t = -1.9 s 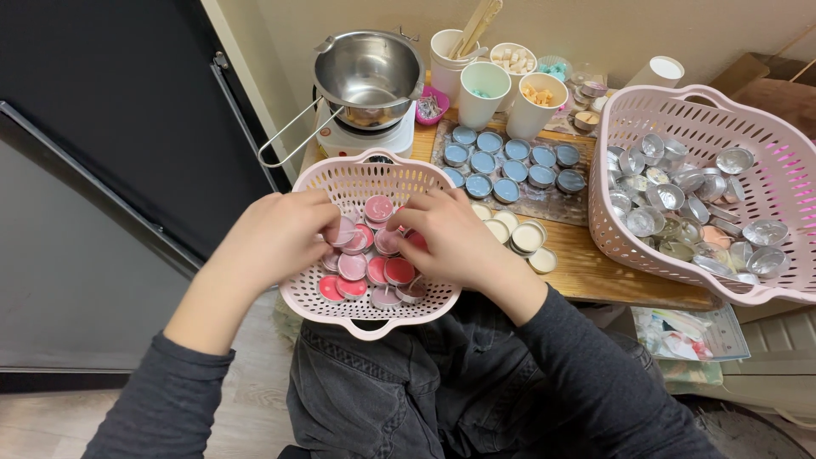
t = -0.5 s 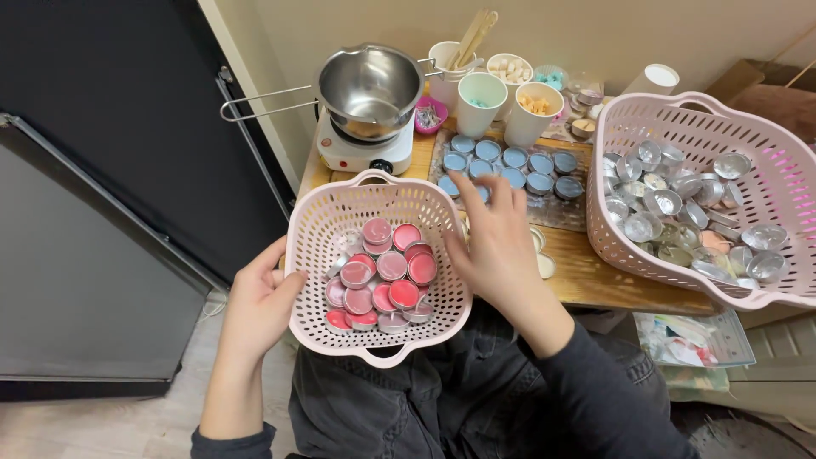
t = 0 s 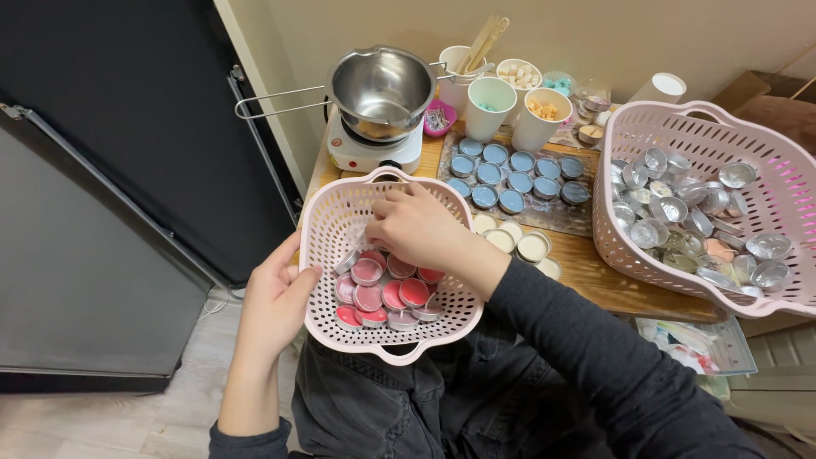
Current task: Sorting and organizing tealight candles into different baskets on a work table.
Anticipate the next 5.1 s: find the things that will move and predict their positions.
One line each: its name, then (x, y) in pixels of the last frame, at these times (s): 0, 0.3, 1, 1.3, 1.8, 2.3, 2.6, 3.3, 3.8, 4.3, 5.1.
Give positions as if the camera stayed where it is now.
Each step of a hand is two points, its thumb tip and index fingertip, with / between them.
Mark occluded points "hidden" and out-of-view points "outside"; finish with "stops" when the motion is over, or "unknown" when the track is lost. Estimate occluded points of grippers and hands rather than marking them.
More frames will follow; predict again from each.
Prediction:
small pink perforated basket: (390, 265) (387, 268) (429, 249) (466, 261) (491, 272) (431, 257) (374, 261) (350, 260) (354, 257) stops
empty tealight tin: (361, 236) (385, 220) (694, 248) hidden hidden hidden hidden hidden hidden hidden hidden
pink tealight candle: hidden hidden hidden hidden hidden (427, 246) (370, 226) (318, 247) hidden hidden hidden
pink tealight candle: hidden hidden hidden hidden hidden hidden hidden (342, 250) (317, 233) (318, 235) hidden
red tealight candle: hidden hidden hidden hidden hidden hidden hidden hidden hidden (367, 236) (323, 226)
left hand: (317, 271)/(319, 229) (315, 270)/(316, 226) (353, 258)/(341, 208) (387, 272)/(368, 216) (414, 291)/(389, 230) (364, 290)/(332, 231) (300, 289)/(273, 237) (282, 282)/(263, 239) (286, 278)/(267, 235) (278, 272)/(266, 232) (282, 270)/(272, 231)
right hand: (381, 248)/(378, 239) (409, 236)/(406, 223) (703, 239)/(710, 234) (615, 280)/(620, 267) (480, 280)/(489, 216) (423, 275)/(432, 233) (371, 251)/(363, 206) (342, 268)/(350, 249) (320, 251)/(303, 222) (390, 238)/(375, 229) (328, 247)/(310, 215)

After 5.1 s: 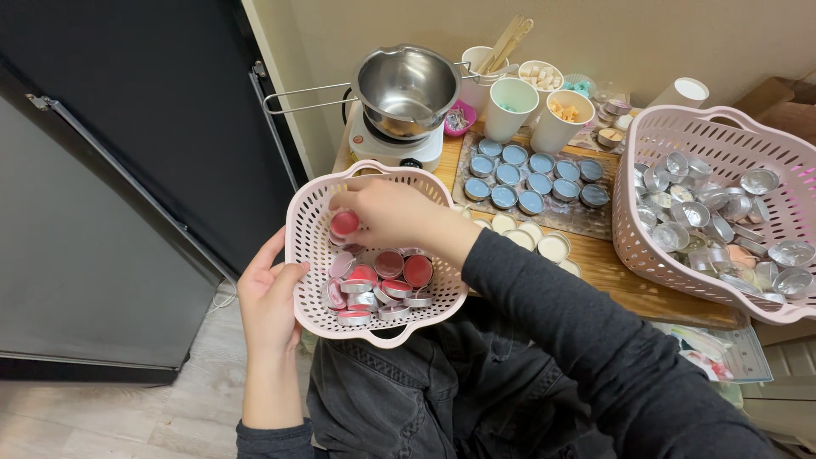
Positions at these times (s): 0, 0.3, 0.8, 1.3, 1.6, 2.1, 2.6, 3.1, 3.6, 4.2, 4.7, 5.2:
mottled pink tealight candle: hidden (405, 245) (398, 230) (341, 216) (344, 217) (344, 217) hidden hidden hidden hidden hidden hidden
dusty rose tealight candle: (389, 264) (389, 264) (389, 264) (389, 264) (389, 265) (384, 230) (335, 210) (339, 209) (339, 209) (339, 209) hidden hidden
red tealight candle: hidden hidden hidden hidden hidden hidden (408, 246) hidden hidden (410, 247) (332, 204) (340, 204)
right hand: (349, 243)/(333, 212) (424, 244)/(396, 237) (409, 239)/(406, 233) (346, 231)/(337, 197) (412, 280)/(385, 263) (391, 255)/(381, 230) (346, 230)/(339, 208) (414, 274)/(391, 258) (407, 270)/(401, 262) (415, 260)/(410, 248) (346, 226)/(333, 210) (416, 247)/(409, 235)

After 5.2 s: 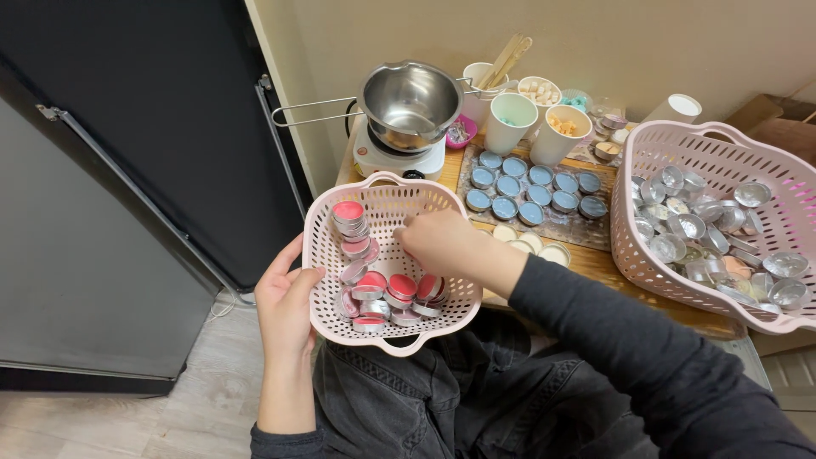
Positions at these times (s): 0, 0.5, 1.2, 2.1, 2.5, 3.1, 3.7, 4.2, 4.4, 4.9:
red tealight candle: (403, 235) (343, 207) (348, 219) stops
pink tealight candle: hidden hidden hidden (341, 273) (338, 268) (353, 259) (353, 259) hidden hidden hidden
right hand: (421, 254)/(414, 243) (360, 216)/(330, 202) (371, 279)/(358, 264) (372, 305)/(377, 288) (355, 274)/(351, 265) (398, 315)/(403, 282) (402, 280)/(400, 276) (397, 264)/(398, 258) (405, 317)/(409, 273) (380, 337)/(411, 320)

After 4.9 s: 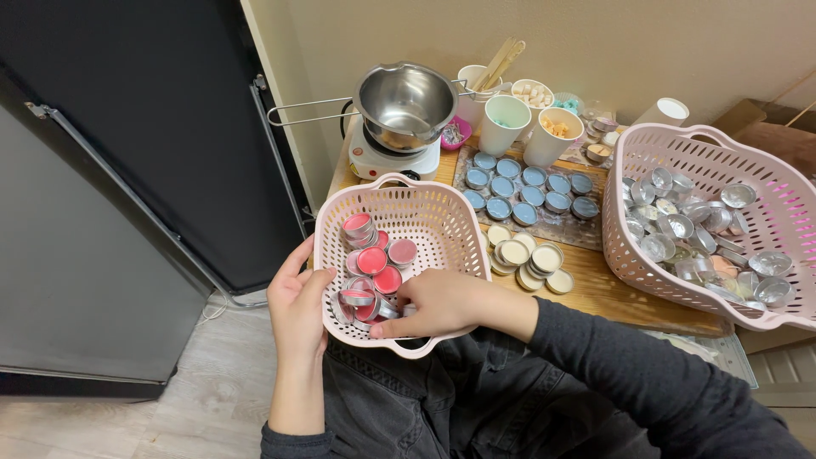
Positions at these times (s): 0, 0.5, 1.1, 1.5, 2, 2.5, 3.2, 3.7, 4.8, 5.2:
small pink perforated basket: (402, 264) (403, 263) (397, 254) (396, 255) (400, 256) (405, 257) (436, 276) (425, 259) (426, 252) (426, 252)
large pink perforated basket: (717, 223) (717, 223) (717, 223) (717, 223) (717, 223) (717, 223) (717, 223) (725, 262) (702, 316) (700, 298)
red tealight candle: (405, 306) (370, 281) (368, 264) (373, 283) (373, 283) (373, 283) (373, 283) hidden hidden hidden
empty tealight tin: hidden hidden (408, 298) (408, 298) (408, 298) (440, 288) hidden hidden hidden hidden
left hand: (331, 268)/(321, 232) (332, 269)/(322, 233) (328, 265)/(316, 230) (330, 264)/(317, 231) (331, 265)/(319, 230) (335, 264)/(324, 227) (348, 281)/(344, 234) (341, 275)/(336, 228) (340, 255)/(319, 221) (628, 316)/(639, 268)
right hand: (378, 338)/(408, 320) (369, 284)/(402, 291) (377, 243)/(362, 223) (410, 261)/(402, 243) (411, 266)/(387, 225) (452, 289)/(446, 281) (637, 274)/(658, 241) (710, 360)/(734, 350) (782, 424)/(812, 384) (782, 405)/outside

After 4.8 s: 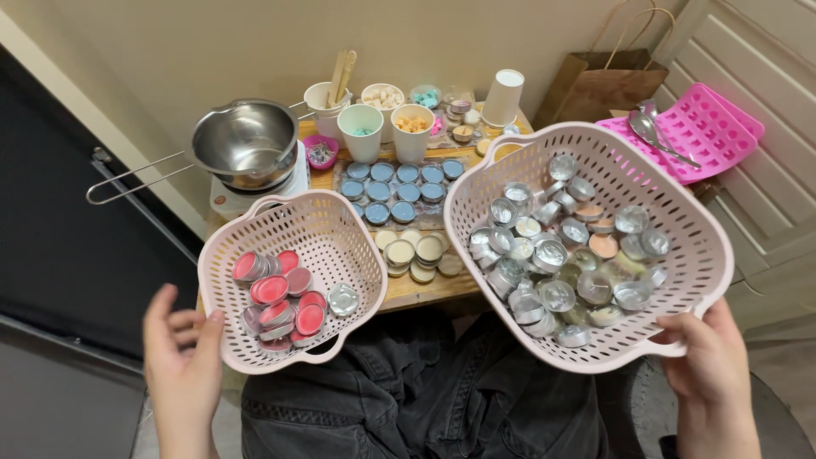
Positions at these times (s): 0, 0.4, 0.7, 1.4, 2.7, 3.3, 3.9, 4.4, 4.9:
large pink perforated basket: (587, 246) (576, 233) (574, 229) (563, 237) (566, 234) (552, 238) (555, 237) stops
peach tealight candle: (588, 212) (588, 212) (588, 212) hidden (436, 191) (318, 261) (318, 261) (318, 261) hidden
peach tealight candle: (600, 224) (600, 224) (600, 224) (600, 224) (600, 224) hidden hidden (369, 198) (337, 236)
left hand: (218, 319)/(187, 291) (474, 290)/(465, 244) (603, 266)/(615, 235) (594, 232)/(595, 204) (441, 199)/(450, 182) (571, 199)/(573, 192) (575, 213)/(580, 196) (366, 208)/(361, 200) (398, 203)/(420, 179)
right hand: (666, 319)/(679, 275) (657, 305)/(679, 256) (661, 299)/(681, 254) (658, 299)/(675, 252) (652, 293)/(664, 257) (651, 292)/(663, 250) (653, 293)/(665, 249) (654, 291)/(663, 247) (655, 287)/(663, 242)

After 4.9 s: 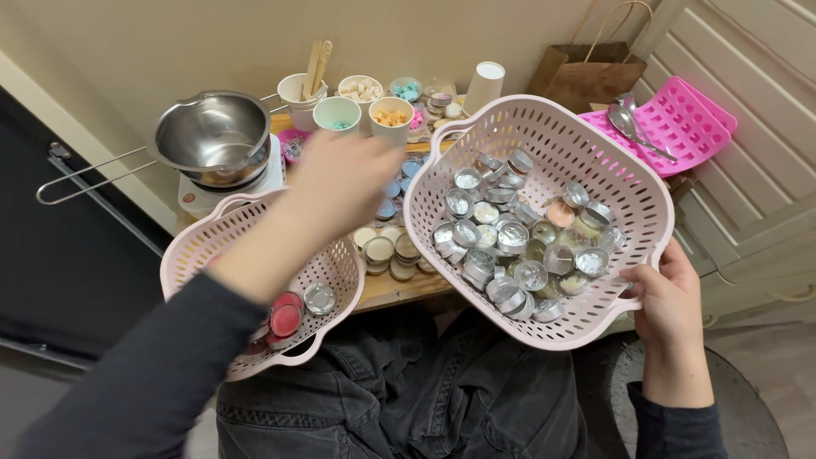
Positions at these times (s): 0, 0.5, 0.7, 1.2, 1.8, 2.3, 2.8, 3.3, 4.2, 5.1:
large pink perforated basket: (538, 222) (531, 223) (530, 225) (533, 225) (536, 223) (530, 225) (521, 222) (527, 218) (532, 208) (518, 213)
peach tealight candle: (313, 222) (289, 253) (289, 253) (289, 253) hidden hidden hidden hidden hidden hidden
peach tealight candle: (560, 213) hidden hidden hidden (296, 253) (287, 255) stops
peach tealight candle: hidden hidden hidden (566, 215) (566, 215) (566, 215) (556, 203) (547, 192) (285, 274) (284, 276)
left hand: (372, 188)/(394, 163) (571, 221)/(560, 202) (570, 232)/(563, 204) (535, 189)/(543, 160) (288, 253)/(292, 232) (532, 206)/(542, 191) (560, 212)/(570, 199) (548, 200)/(547, 184) (270, 262)/(275, 241) (499, 193)/(505, 185)
right hand: (628, 271)/(636, 226) (627, 271)/(636, 228) (627, 271)/(636, 228) (627, 271)/(635, 229) (624, 270)/(629, 227) (625, 269)/(634, 226) (622, 267)/(628, 223) (628, 258)/(637, 213) (620, 240)/(623, 196) (621, 237)/(621, 190)

